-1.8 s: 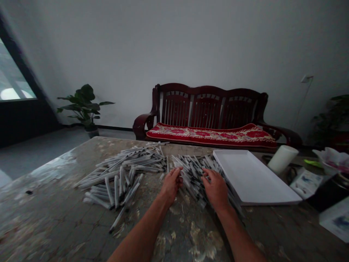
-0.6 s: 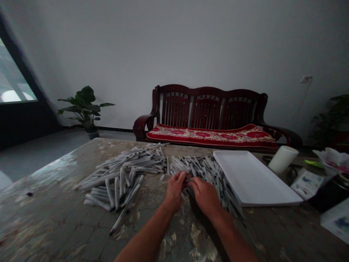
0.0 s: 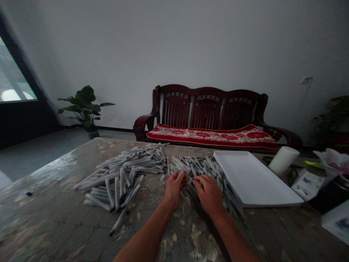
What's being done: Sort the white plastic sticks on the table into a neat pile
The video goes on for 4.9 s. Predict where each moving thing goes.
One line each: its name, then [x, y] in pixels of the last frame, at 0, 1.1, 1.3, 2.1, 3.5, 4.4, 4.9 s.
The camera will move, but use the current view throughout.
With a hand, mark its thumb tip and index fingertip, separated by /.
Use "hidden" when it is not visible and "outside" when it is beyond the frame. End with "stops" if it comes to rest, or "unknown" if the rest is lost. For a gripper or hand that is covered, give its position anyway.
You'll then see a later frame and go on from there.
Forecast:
translucent white pen barrel: [184, 176] [183, 174] [168, 167] hidden hidden hidden hidden
left hand: [186, 171]/[186, 174] [182, 170]/[183, 171] [169, 165]/[170, 171] [155, 182]/[155, 176] [185, 177]/[187, 180] [186, 171]/[187, 176] [189, 173]/[191, 178]
right hand: [196, 180]/[193, 181] [196, 179]/[194, 179] [209, 179]/[205, 178] [180, 197]/[175, 188] [203, 177]/[198, 176] [194, 183]/[192, 187] [191, 185]/[190, 195]

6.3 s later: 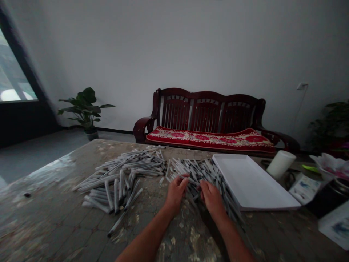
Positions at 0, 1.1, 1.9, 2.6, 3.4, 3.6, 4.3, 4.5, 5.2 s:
translucent white pen barrel: [187, 179] [182, 179] [182, 177] [178, 175] [167, 172] [172, 173] hidden hidden hidden
left hand: [188, 177]/[188, 177] [186, 175]/[186, 176] [186, 175]/[186, 176] [183, 173]/[182, 176] [173, 168]/[172, 174] [181, 174]/[178, 173] [158, 176]/[155, 172] [159, 176]/[157, 174] [173, 173]/[174, 171]
right hand: [201, 179]/[198, 189] [201, 181]/[199, 179] [201, 179]/[199, 178] [204, 180]/[203, 177] [223, 178]/[221, 179] [217, 178]/[216, 179] [184, 197]/[180, 190] [184, 198]/[181, 191] [187, 190]/[186, 187]

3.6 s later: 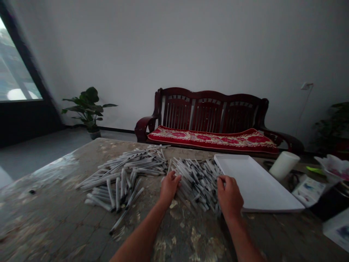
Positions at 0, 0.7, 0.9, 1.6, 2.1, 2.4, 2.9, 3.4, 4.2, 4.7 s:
translucent white pen barrel: hidden hidden hidden [170, 172] [182, 181] [184, 183] [183, 182] [184, 181] [183, 179] [180, 178]
left hand: [182, 174]/[180, 172] [159, 175]/[156, 172] [160, 176]/[158, 174] [175, 173]/[175, 171] [186, 177]/[188, 179] [187, 174]/[187, 178] [186, 174]/[185, 178] [187, 175]/[186, 180] [187, 174]/[186, 177] [185, 172]/[185, 178]
right hand: [219, 179]/[217, 179] [185, 197]/[182, 190] [185, 198]/[182, 191] [189, 190]/[187, 187] [201, 184]/[198, 189] [200, 185]/[196, 191] [200, 185]/[197, 182] [202, 182]/[199, 183] [202, 179]/[199, 182] [203, 180]/[201, 178]

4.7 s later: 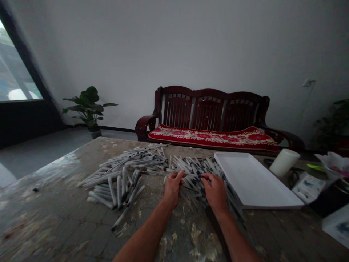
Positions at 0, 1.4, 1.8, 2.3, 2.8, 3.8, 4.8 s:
translucent white pen barrel: [181, 175] [163, 191] [163, 191] [163, 191] hidden hidden hidden
translucent white pen barrel: hidden [195, 179] [194, 182] [192, 184] [186, 179] hidden hidden
left hand: [186, 169]/[185, 176] [191, 182]/[194, 180] [191, 174]/[194, 176] [192, 174]/[193, 176] [185, 172]/[184, 178] [161, 174]/[163, 172] [189, 174]/[190, 177]
right hand: [204, 178]/[201, 176] [201, 180]/[197, 178] [198, 181]/[198, 182] [194, 184]/[191, 190] [196, 184]/[193, 184] [179, 194]/[177, 187] [194, 184]/[192, 194]

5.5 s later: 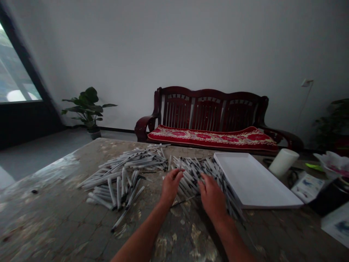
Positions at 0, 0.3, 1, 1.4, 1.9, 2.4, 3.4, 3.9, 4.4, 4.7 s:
translucent white pen barrel: [180, 172] [190, 181] [188, 179] [185, 179] [185, 177] [185, 177] [177, 175] [167, 171] [170, 169] hidden
left hand: [184, 172]/[184, 171] [191, 183]/[194, 180] [188, 173]/[191, 176] [186, 172]/[187, 176] [186, 172]/[188, 176] [186, 172]/[188, 175] [181, 169]/[183, 175] [168, 165]/[172, 171] [172, 170]/[171, 167] [158, 176]/[159, 175]
right hand: [201, 180]/[199, 175] [205, 176]/[201, 182] [205, 178]/[202, 187] [200, 181]/[197, 182] [202, 179]/[199, 180] [202, 179]/[199, 185] [206, 179]/[202, 175] [213, 178]/[210, 179] [187, 195]/[184, 190] [169, 210]/[166, 196]

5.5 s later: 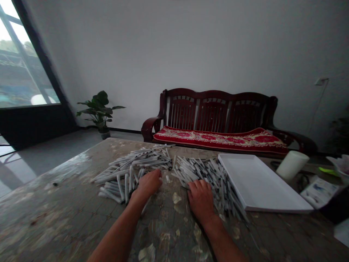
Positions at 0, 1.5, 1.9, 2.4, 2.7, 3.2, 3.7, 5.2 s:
left hand: [158, 180]/[162, 177] [188, 173]/[187, 177] [187, 173]/[185, 178] [189, 172]/[187, 177] [188, 172]/[186, 177] [186, 171]/[183, 176] [187, 171]/[184, 176] [189, 180]/[191, 176]
right hand: [190, 187]/[188, 186] [200, 184]/[198, 189] [202, 181]/[200, 188] [203, 181]/[201, 180] [203, 181]/[201, 180] [203, 181]/[200, 179] [204, 179]/[202, 178] [212, 178]/[209, 176]

